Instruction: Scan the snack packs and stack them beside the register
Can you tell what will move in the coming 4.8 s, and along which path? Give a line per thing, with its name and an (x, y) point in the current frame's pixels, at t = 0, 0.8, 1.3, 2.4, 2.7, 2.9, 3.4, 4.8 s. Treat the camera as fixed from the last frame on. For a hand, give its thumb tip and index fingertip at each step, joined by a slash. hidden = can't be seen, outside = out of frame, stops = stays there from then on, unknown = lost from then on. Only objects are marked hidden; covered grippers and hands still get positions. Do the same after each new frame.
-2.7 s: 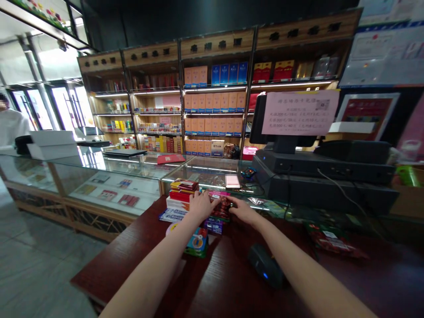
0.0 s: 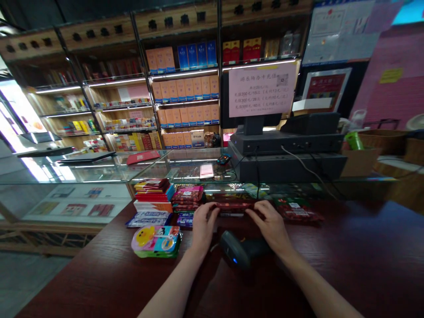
red and pink snack pack: (232, 207) (235, 206) (232, 210) (220, 204) (215, 200) (212, 199) (206, 198) (204, 197)
black handheld barcode scanner: (242, 250) (242, 250) (242, 250) (242, 250) (242, 250) (242, 250) (241, 245) (246, 236)
left hand: (217, 208)/(218, 206) (222, 223)/(220, 194) (222, 223)/(219, 197) (212, 217)/(209, 194) (205, 214)/(202, 191) (204, 213)/(199, 191) (200, 211)/(196, 190) (197, 210)/(194, 190)
right hand: (248, 208)/(250, 213) (249, 202)/(250, 205) (246, 204)/(246, 205) (251, 212)/(246, 201) (256, 235)/(246, 220) (260, 262)/(242, 228) (255, 256)/(242, 239) (255, 250)/(244, 230)

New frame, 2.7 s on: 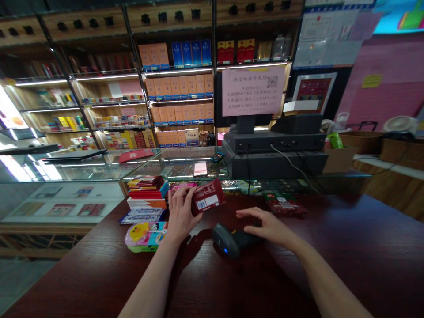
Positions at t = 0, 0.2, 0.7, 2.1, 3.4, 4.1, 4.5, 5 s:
red and pink snack pack: (207, 196) (204, 195) (199, 194) (197, 193) (215, 200) (225, 205) stops
black handheld barcode scanner: (234, 240) (234, 240) (232, 238) (237, 229) (233, 239) stops
left hand: (198, 210)/(195, 188) (197, 209)/(193, 187) (193, 207)/(189, 187) (190, 206)/(187, 187) (204, 211)/(205, 190) (212, 216)/(212, 192) (205, 207)/(203, 189) (205, 207)/(209, 209)
right hand: (245, 228)/(237, 214) (249, 252)/(233, 222) (244, 247)/(233, 232) (244, 241)/(235, 223) (244, 207)/(240, 197) (240, 208)/(239, 211) (241, 205)/(241, 207) (244, 208)/(238, 203)

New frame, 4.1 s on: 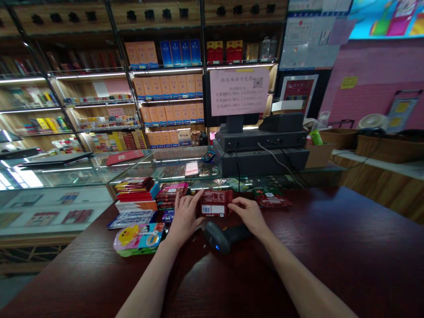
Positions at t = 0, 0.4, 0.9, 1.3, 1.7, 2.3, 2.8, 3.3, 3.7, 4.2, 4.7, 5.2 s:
red and pink snack pack: (215, 203) (214, 202) (215, 204) (223, 205) (255, 198) (272, 192) stops
left hand: (203, 215)/(202, 191) (195, 206)/(193, 189) (195, 206)/(199, 207) (205, 205)/(209, 207) (239, 198)/(240, 201) (259, 193)/(259, 196) (259, 193)/(260, 197) (260, 194)/(260, 198) (256, 194)/(258, 197) (233, 195)/(235, 196) (193, 196)/(197, 195) (169, 201)/(171, 189)
right hand: (229, 205)/(229, 208) (230, 202)/(230, 204) (233, 205)/(227, 201) (239, 217)/(235, 199) (269, 217)/(265, 195) (286, 203)/(279, 188) (285, 203)/(279, 189) (286, 205)/(280, 191) (288, 205)/(283, 190) (275, 206)/(269, 191) (237, 204)/(232, 188) (203, 203)/(200, 188)

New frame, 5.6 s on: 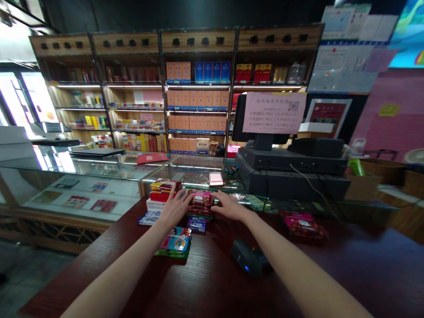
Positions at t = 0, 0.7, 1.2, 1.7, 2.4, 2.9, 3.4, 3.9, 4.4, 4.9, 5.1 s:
red and pink snack pack: (199, 198) (201, 201) (206, 204) (215, 200) (249, 213) (248, 214) (240, 214) (234, 212) (226, 207) (222, 207) (219, 205)
left hand: (190, 205)/(194, 196) (189, 207)/(196, 200) (195, 212)/(203, 205) (208, 204)/(214, 199) (237, 204)/(242, 198) (239, 229)/(242, 200) (234, 228)/(237, 199) (227, 225)/(230, 201) (219, 220)/(220, 198) (215, 219)/(217, 197) (214, 218)/(214, 196)
right hand: (212, 209)/(209, 195) (209, 211)/(206, 197) (218, 215)/(211, 204) (230, 204)/(224, 200) (265, 207)/(258, 202) (262, 206)/(259, 204) (253, 203)/(251, 200) (250, 204)/(246, 195) (267, 226)/(261, 213) (270, 278)/(251, 240) (266, 270)/(251, 246)

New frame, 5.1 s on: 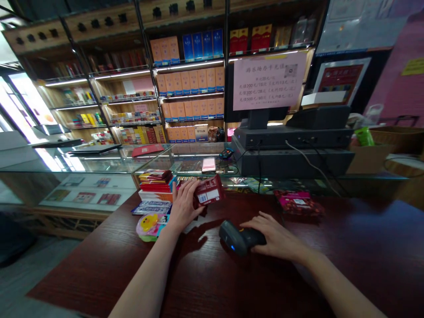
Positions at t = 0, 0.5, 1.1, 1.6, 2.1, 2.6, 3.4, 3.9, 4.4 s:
red and pink snack pack: (208, 191) (204, 188) (203, 187) (202, 187) (204, 187) (215, 191) (224, 194) (222, 192) (236, 189)
black handheld barcode scanner: (241, 238) (240, 228) (242, 229) stops
left hand: (203, 204)/(199, 182) (199, 200)/(195, 180) (198, 199)/(193, 179) (197, 199)/(193, 180) (198, 199)/(193, 180) (206, 202)/(203, 182) (214, 206)/(209, 186) (212, 202)/(202, 180) (216, 192)/(215, 180)
right hand: (253, 250)/(239, 228) (246, 238)/(238, 219) (249, 242)/(241, 223) (250, 242)/(242, 223) (252, 246)/(242, 226) (251, 211)/(245, 204) (238, 198)/(240, 196) (237, 196)/(239, 196) (251, 193)/(251, 193)

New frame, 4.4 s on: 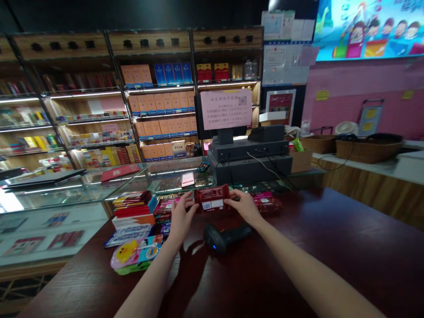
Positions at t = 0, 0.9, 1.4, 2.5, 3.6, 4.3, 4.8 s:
red and pink snack pack: (212, 198) (253, 202) (263, 196) (266, 197) (263, 198) stops
left hand: (196, 204)/(194, 193) (236, 200)/(237, 202) (250, 195)/(249, 195) (252, 199)/(253, 199) (184, 208)/(189, 204) (156, 216)/(160, 208) (158, 218)/(161, 213)
right hand: (226, 200)/(226, 199) (272, 200)/(266, 201) (278, 194)/(274, 195) (286, 196)/(275, 194) (238, 200)/(226, 201) (195, 206)/(185, 204) (189, 214)/(177, 208)

